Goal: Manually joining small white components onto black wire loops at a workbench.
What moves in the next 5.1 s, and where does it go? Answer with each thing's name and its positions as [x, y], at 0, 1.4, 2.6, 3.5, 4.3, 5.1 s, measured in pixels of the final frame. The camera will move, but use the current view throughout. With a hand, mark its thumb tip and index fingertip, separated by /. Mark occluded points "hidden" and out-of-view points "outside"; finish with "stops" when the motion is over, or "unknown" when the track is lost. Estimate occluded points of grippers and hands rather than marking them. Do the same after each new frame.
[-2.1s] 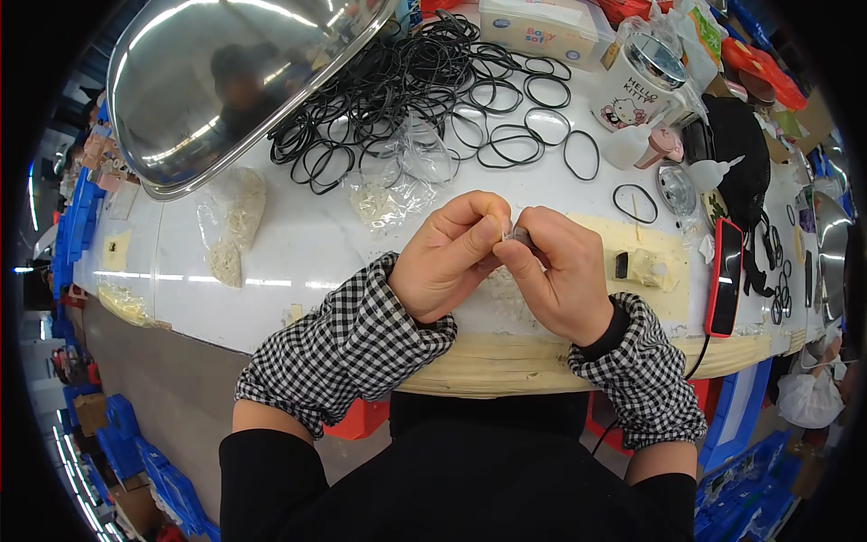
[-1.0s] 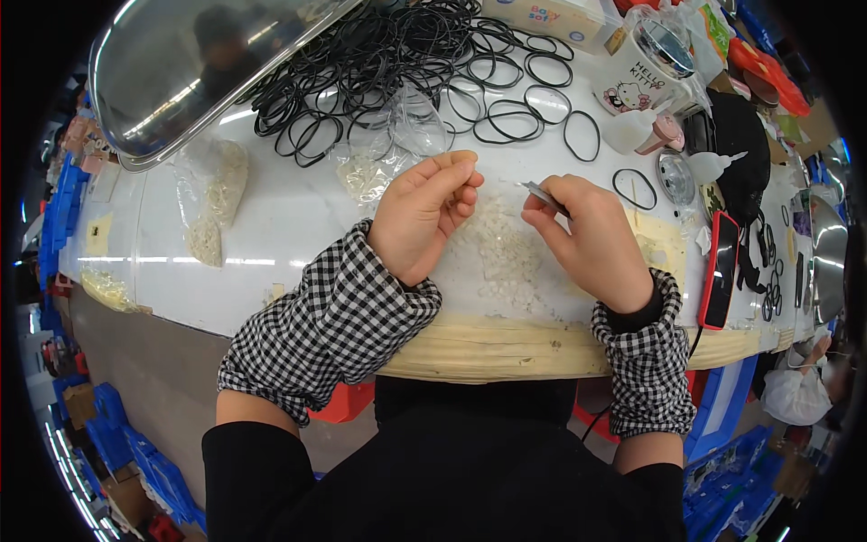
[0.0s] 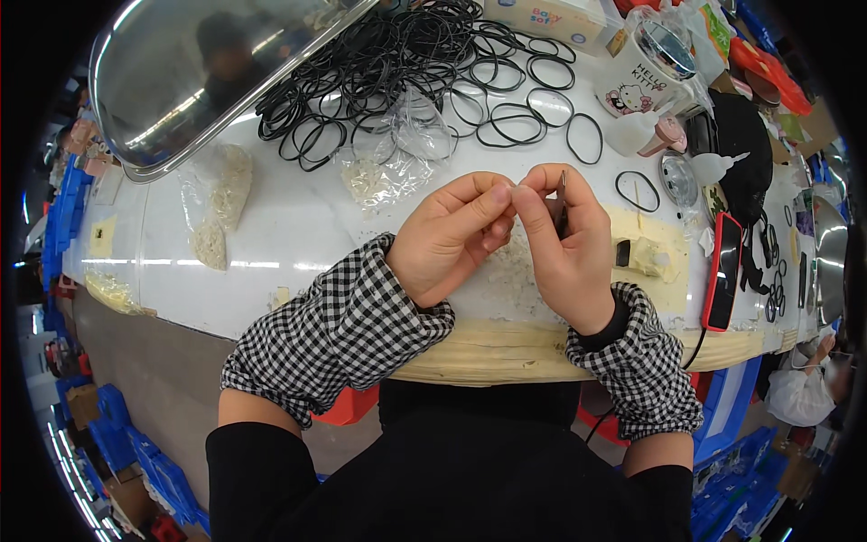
metal tweezers: [559, 210] [526, 207] [564, 198] [534, 221] [533, 223] [558, 197]
left hand: [497, 186]/[514, 196] [492, 190]/[511, 202] [502, 202]/[515, 225] [500, 205]/[496, 224] [500, 207]/[504, 228] [482, 173]/[493, 189]
right hand: [518, 195]/[523, 194] [498, 216]/[536, 222] [530, 191]/[546, 217] [507, 231]/[555, 227] [506, 232]/[557, 229] [525, 209]/[564, 224]

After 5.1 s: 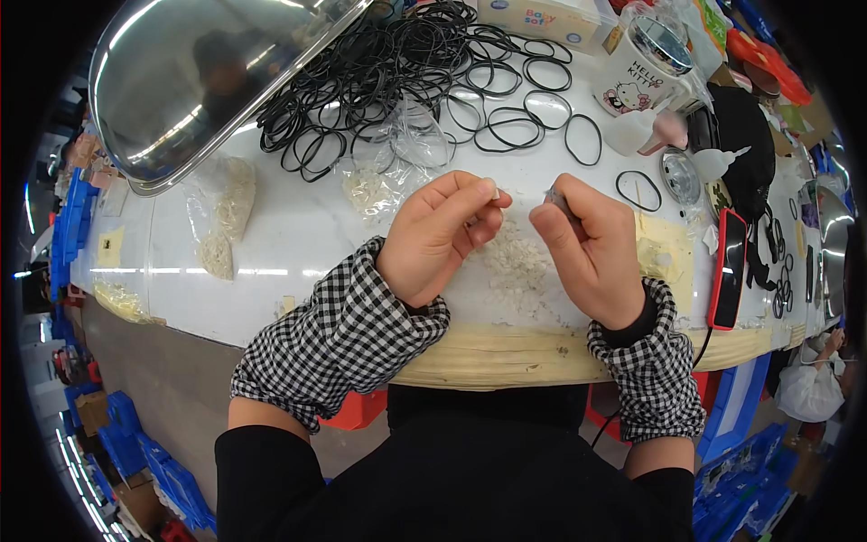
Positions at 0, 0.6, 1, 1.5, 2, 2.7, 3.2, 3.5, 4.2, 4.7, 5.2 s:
metal tweezers: [557, 201] [574, 195] [543, 183] [520, 191] [541, 191] [568, 212] [550, 199] [522, 202] [520, 204] [521, 207] [546, 193]
handful of small translucent white pieces: hidden hidden [451, 206] [456, 210] hidden hidden hidden hidden hidden hidden [477, 214]
left hand: [481, 179]/[493, 195] [482, 186]/[484, 196] [457, 178]/[475, 173] [466, 172]/[480, 176] [480, 174]/[499, 184] [485, 179]/[503, 199] [479, 176]/[502, 201] [479, 180]/[502, 204] [479, 185]/[501, 202] [481, 187]/[503, 200] [471, 173]/[492, 185]
right hand: [523, 215]/[564, 228] [543, 187]/[559, 203] [535, 197]/[549, 194] [529, 201]/[537, 191] [510, 197]/[525, 191] [515, 206]/[520, 191] [504, 218]/[523, 200] [492, 216]/[533, 218] [489, 215]/[529, 220] [490, 216]/[529, 222] [514, 204]/[550, 217]

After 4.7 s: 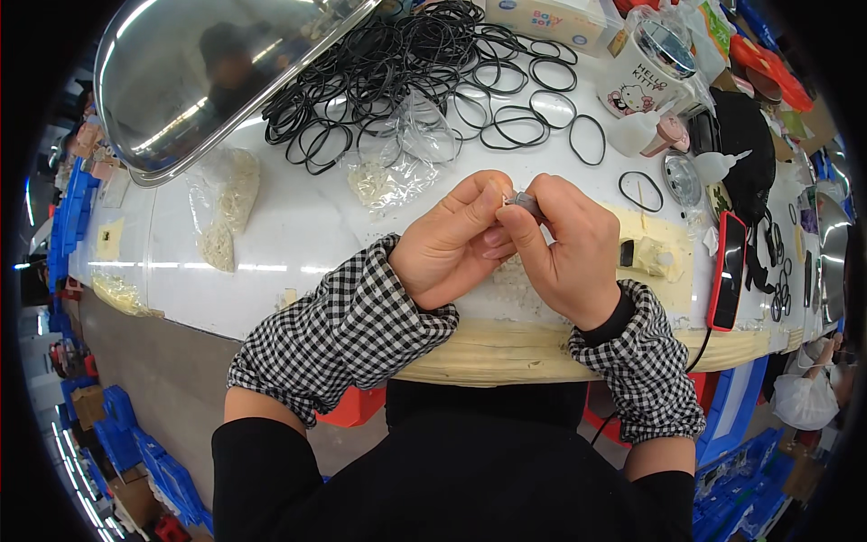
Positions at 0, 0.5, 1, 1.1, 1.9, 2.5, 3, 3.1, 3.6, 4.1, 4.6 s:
metal tweezers: [526, 203] [550, 190] [529, 197] [526, 199] [562, 203] [569, 205] [572, 213] [571, 212] [561, 199] [533, 203] [531, 206]
handful of small translucent white pieces: hidden [481, 209] [458, 198] [457, 198] [478, 221] [479, 224] hidden hidden hidden hidden hidden
left hand: [486, 182]/[507, 196] [476, 169]/[496, 181] [456, 164]/[468, 165] [455, 164]/[467, 164] [491, 175]/[510, 190] [495, 180]/[510, 196] [497, 186]/[516, 195] [500, 186]/[515, 194] [491, 174]/[512, 189] [492, 187]/[525, 192] [496, 192]/[521, 211]
right hand: [494, 211]/[533, 218] [518, 200]/[553, 213] [528, 213]/[541, 210] [524, 216]/[537, 210] [525, 198]/[524, 182] [531, 195]/[526, 183] [540, 208]/[518, 171] [540, 209]/[517, 171] [523, 203]/[524, 179] [503, 215]/[540, 221] [504, 218]/[537, 225]

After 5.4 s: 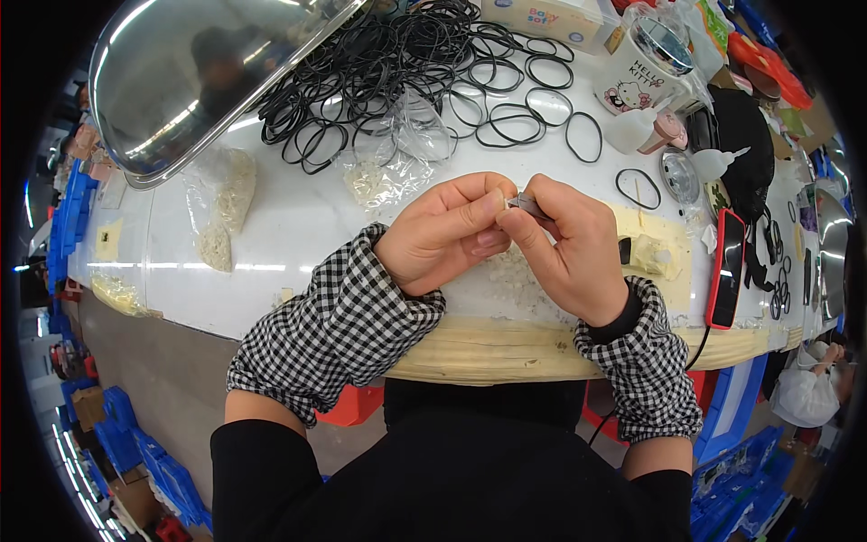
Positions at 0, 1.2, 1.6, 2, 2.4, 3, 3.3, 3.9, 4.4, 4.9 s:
metal tweezers: [527, 205] [526, 192] [559, 186] [570, 192] [571, 196] [529, 193] [527, 196] [526, 200] stops
left hand: [496, 193]/[510, 206] [466, 163]/[479, 166] [495, 185]/[513, 197] [492, 182]/[506, 187] [490, 177]/[501, 179] [491, 179]/[503, 202] [494, 182]/[502, 206] [492, 187]/[514, 199] [489, 190]/[517, 200] [494, 189]/[510, 209]
right hand: [498, 217]/[535, 225] [523, 201]/[538, 194] [519, 191]/[524, 185] [520, 194]/[519, 178] [518, 192]/[520, 181] [500, 209]/[535, 204] [499, 210]/[535, 209] stops

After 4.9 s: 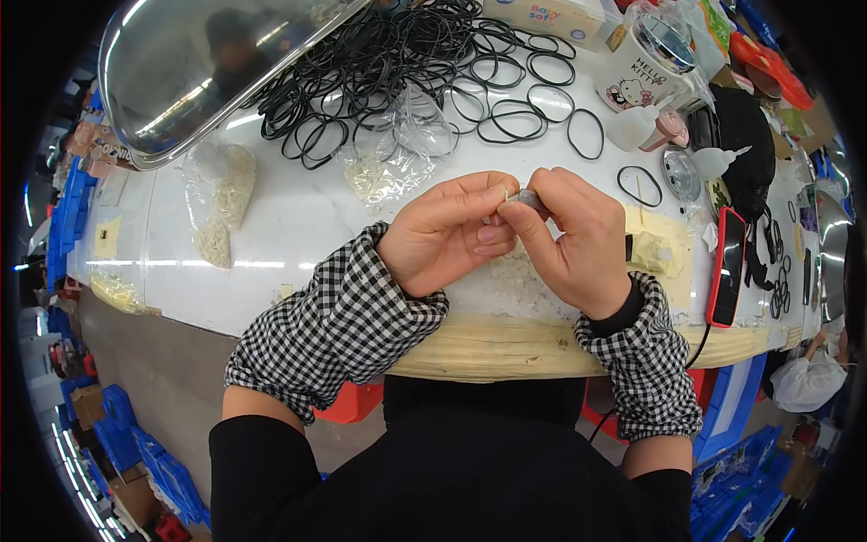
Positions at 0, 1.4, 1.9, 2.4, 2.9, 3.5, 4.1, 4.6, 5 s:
metal tweezers: [528, 199] [534, 195] [534, 197] [554, 170] [530, 166] [568, 195] [555, 212] [528, 190] [527, 191]
left hand: [496, 184]/[512, 204] [498, 187]/[506, 206] [497, 188]/[507, 204] [465, 167]/[476, 158] [472, 158]/[490, 175] [494, 172]/[511, 193] [496, 169]/[517, 195] [492, 177]/[513, 196] [492, 178]/[505, 202]
right hand: [499, 211]/[536, 210] [504, 210]/[549, 204] [505, 209]/[549, 208] [540, 177]/[556, 172] [527, 174]/[533, 163] [521, 195]/[521, 177] [527, 202]/[524, 178] [501, 203]/[536, 201] [499, 203]/[536, 203]

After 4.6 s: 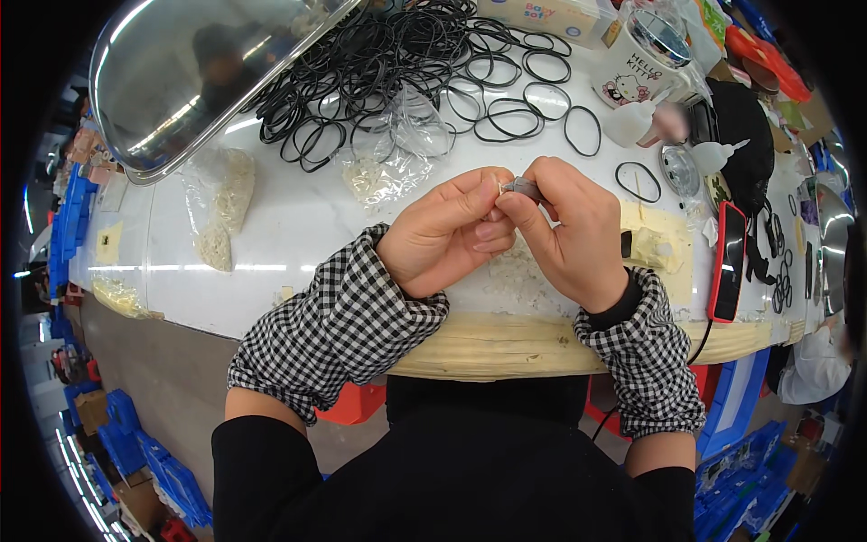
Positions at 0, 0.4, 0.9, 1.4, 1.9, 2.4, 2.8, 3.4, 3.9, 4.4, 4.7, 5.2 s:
metal tweezers: [524, 188] [523, 190] [523, 190] [649, 233] [554, 290] [548, 232] [551, 301] [558, 190] [536, 201] [528, 208] [529, 211] [528, 215]
handful of small translucent white pieces: hidden hidden hidden [467, 196] [449, 185] [448, 183] [453, 187] hidden hidden hidden hidden hidden
left hand: [487, 176]/[508, 194] [487, 177]/[501, 200] [487, 177]/[506, 200] [463, 165]/[472, 168] [443, 161]/[464, 148] [444, 158]/[463, 148] [448, 158]/[468, 152] [496, 181]/[507, 196] [495, 190]/[512, 206] [495, 192]/[507, 203] [496, 197]/[506, 204] [495, 200]/[513, 208]
right hand: [497, 201]/[532, 199] [495, 202]/[532, 201] [494, 202]/[532, 201] [601, 233]/[623, 227] [531, 306]/[560, 272] [530, 241]/[541, 233] [546, 314]/[556, 299] [518, 192]/[523, 190] [510, 221]/[546, 215] [502, 220]/[537, 221] [501, 224]/[536, 224] [502, 228]/[531, 226]

